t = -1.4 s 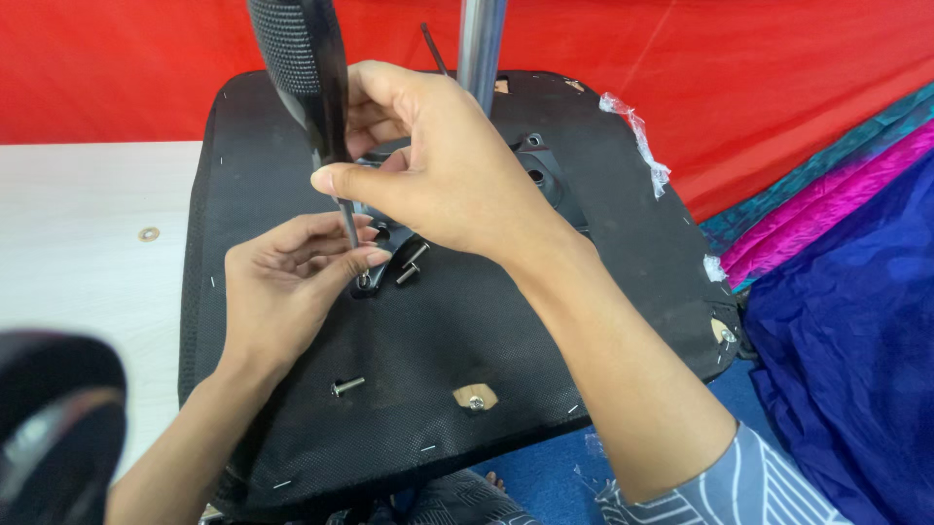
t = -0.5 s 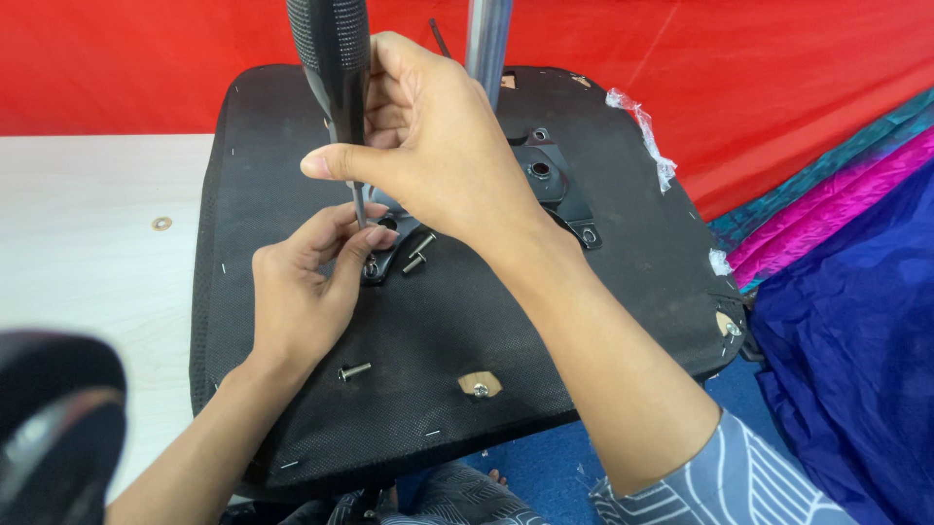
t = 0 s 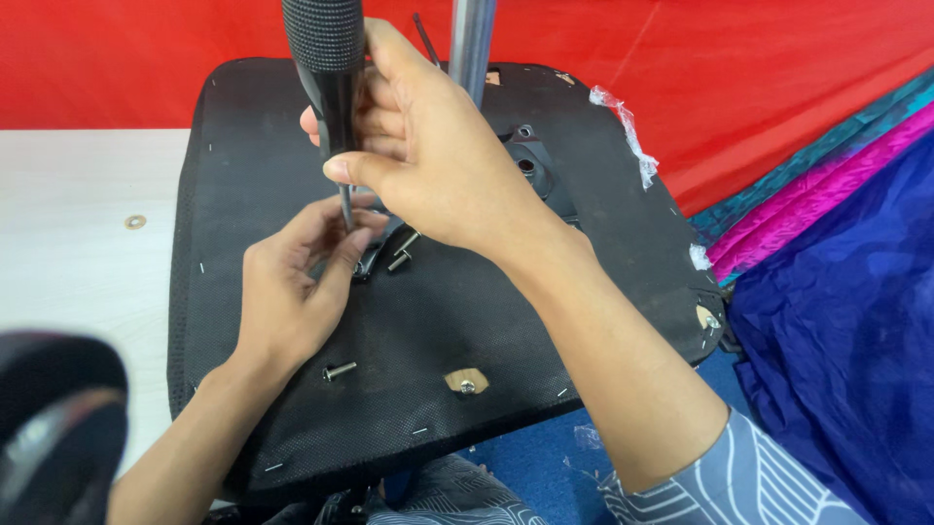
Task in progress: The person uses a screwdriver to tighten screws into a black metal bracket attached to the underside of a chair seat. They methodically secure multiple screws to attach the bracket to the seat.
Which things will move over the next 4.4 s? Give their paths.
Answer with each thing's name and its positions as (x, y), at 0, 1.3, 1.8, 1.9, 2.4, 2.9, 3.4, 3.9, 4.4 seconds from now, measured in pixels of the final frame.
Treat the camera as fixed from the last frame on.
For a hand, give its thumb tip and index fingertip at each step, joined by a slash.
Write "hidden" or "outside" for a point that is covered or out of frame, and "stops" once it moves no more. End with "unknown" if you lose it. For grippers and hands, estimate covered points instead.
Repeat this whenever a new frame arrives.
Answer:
black-handled screwdriver: (333, 102) (328, 98) (330, 100) (329, 101) (347, 96) (342, 93) (346, 92) (355, 108) (347, 90)
right hand: (334, 163)/(324, 32) (309, 152)/(306, 55) (324, 155)/(293, 27) (320, 153)/(292, 43) (345, 148)/(334, 31) (332, 157)/(330, 70) (348, 162)/(328, 90) (356, 172)/(311, 89) (327, 171)/(335, 101)

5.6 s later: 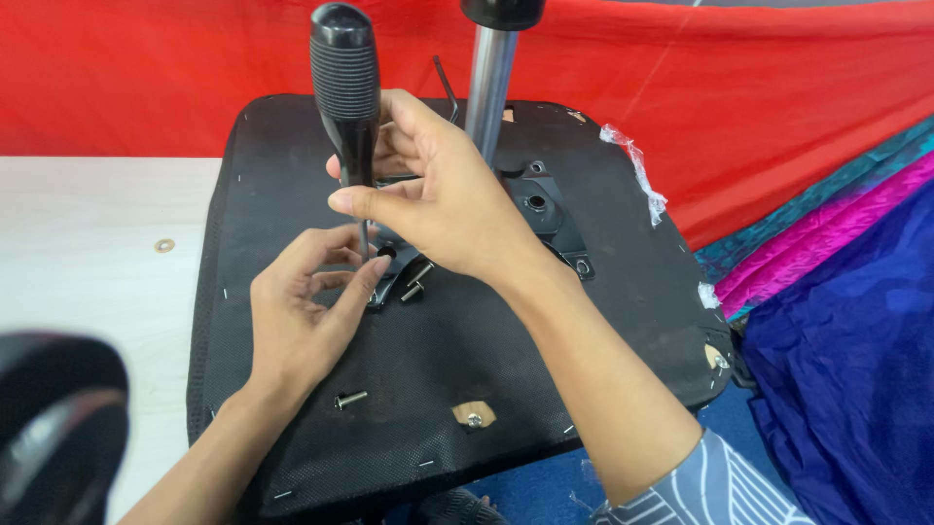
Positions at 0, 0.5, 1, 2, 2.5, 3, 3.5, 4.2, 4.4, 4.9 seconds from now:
black-handled screwdriver: (353, 139) (348, 143) (360, 142) (341, 147) (341, 149) (353, 146) (342, 150) (351, 151) (361, 145) (380, 148)
right hand: (340, 206)/(337, 118) (344, 212)/(329, 137) (360, 194)/(339, 118) (327, 213)/(319, 136) (325, 216)/(326, 99) (317, 218)/(350, 167) (339, 208)/(323, 130) (350, 218)/(330, 131) (347, 211)/(345, 134) (368, 216)/(337, 129)

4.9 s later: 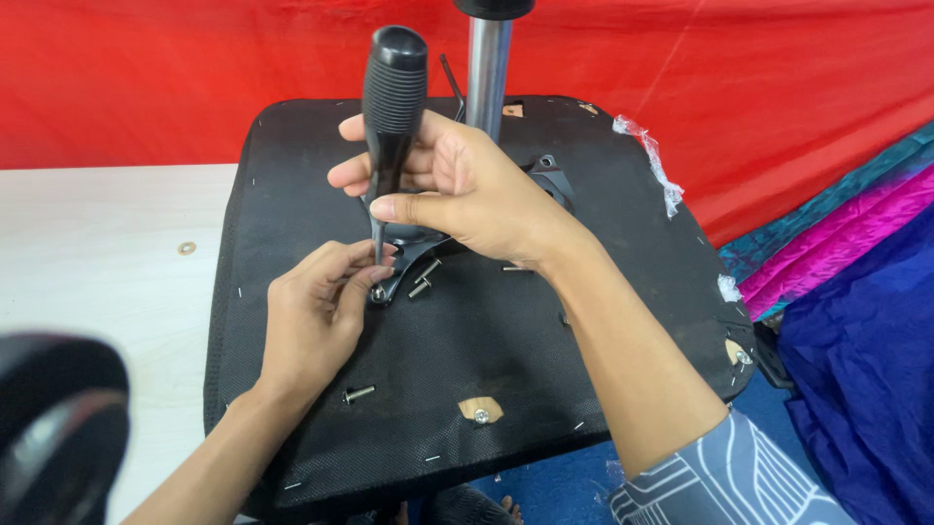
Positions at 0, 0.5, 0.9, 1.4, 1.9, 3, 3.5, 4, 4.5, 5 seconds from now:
black-handled screwdriver: (388, 149) (355, 146) (366, 136) (365, 142) (365, 141) (358, 150) (353, 172) (358, 149) (348, 168) (341, 160)
left hand: (376, 268)/(385, 247) (381, 268)/(388, 241) (373, 254)/(383, 225) (378, 265)/(394, 246) (381, 265)/(385, 245) (374, 264)/(388, 250) (380, 266)/(378, 253) (375, 261)/(386, 245) (381, 266)/(386, 251) (371, 263)/(375, 241)
right hand: (375, 216)/(345, 131) (338, 225)/(347, 159) (339, 199)/(349, 134) (340, 194)/(343, 128) (328, 210)/(356, 153) (359, 201)/(340, 121) (328, 232)/(357, 179) (365, 208)/(344, 155) (355, 218)/(336, 158) (335, 216)/(331, 162)

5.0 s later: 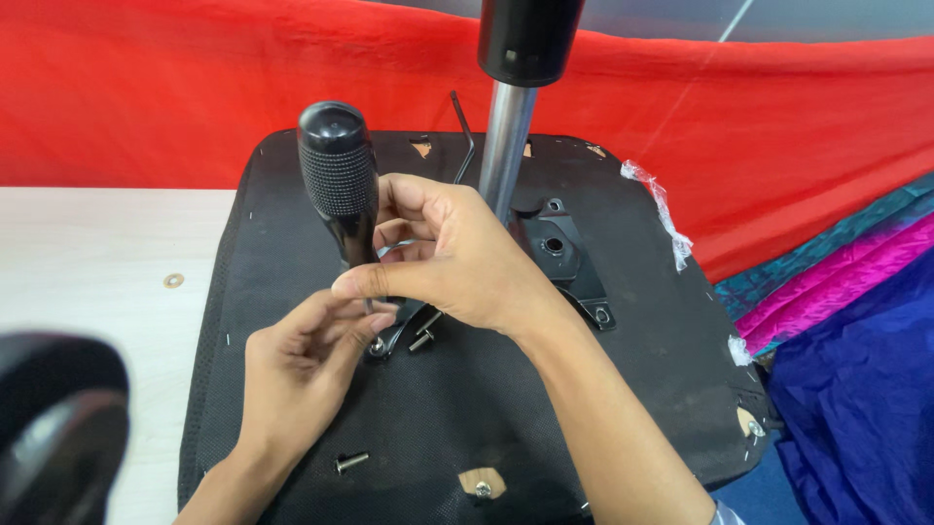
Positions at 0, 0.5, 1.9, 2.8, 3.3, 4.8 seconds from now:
black-handled screwdriver: (350, 222) (347, 236) (334, 239) (319, 218) (326, 221) (356, 215)
right hand: (344, 294)/(342, 231) (344, 303)/(318, 238) (305, 292)/(312, 204) (339, 266)/(331, 168) (324, 277)/(312, 192) (332, 276)/(354, 215)

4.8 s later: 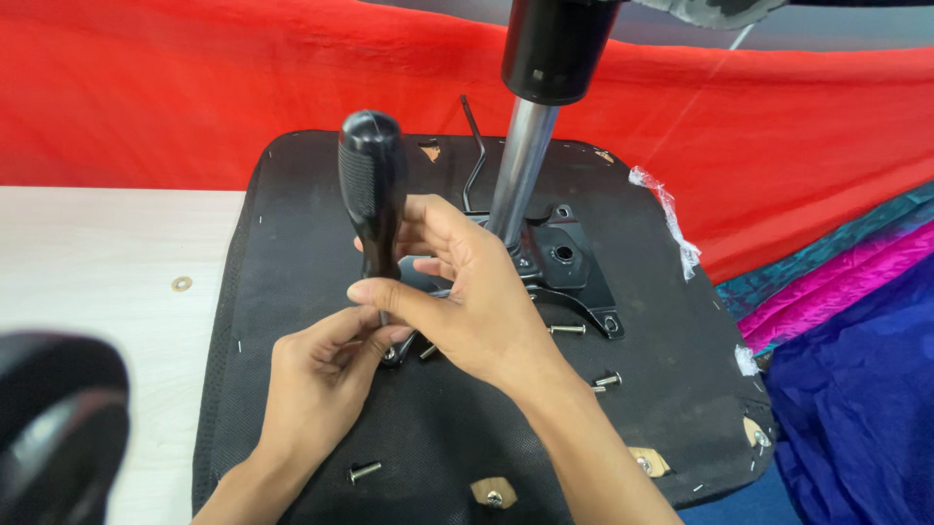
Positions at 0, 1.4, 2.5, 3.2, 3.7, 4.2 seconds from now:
black-handled screwdriver: (376, 226) (384, 222) (376, 223) (374, 227) (397, 238) (392, 236)
right hand: (359, 292)/(378, 228) (377, 269)/(365, 175) (362, 288)/(370, 216) (388, 272)/(397, 135) (375, 284)/(366, 161) (370, 294)/(375, 186)

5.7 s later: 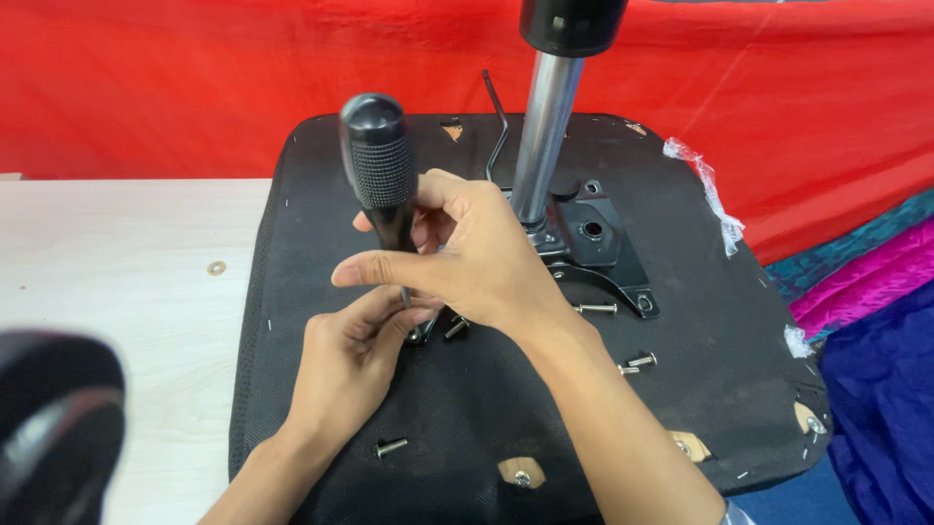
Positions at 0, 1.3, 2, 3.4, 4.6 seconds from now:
black-handled screwdriver: (388, 213) (419, 206) (427, 202) (381, 230) (413, 193)
right hand: (352, 281)/(374, 232) (383, 277)/(404, 212) (404, 260)/(408, 194) (378, 277)/(399, 211) (398, 266)/(406, 196)

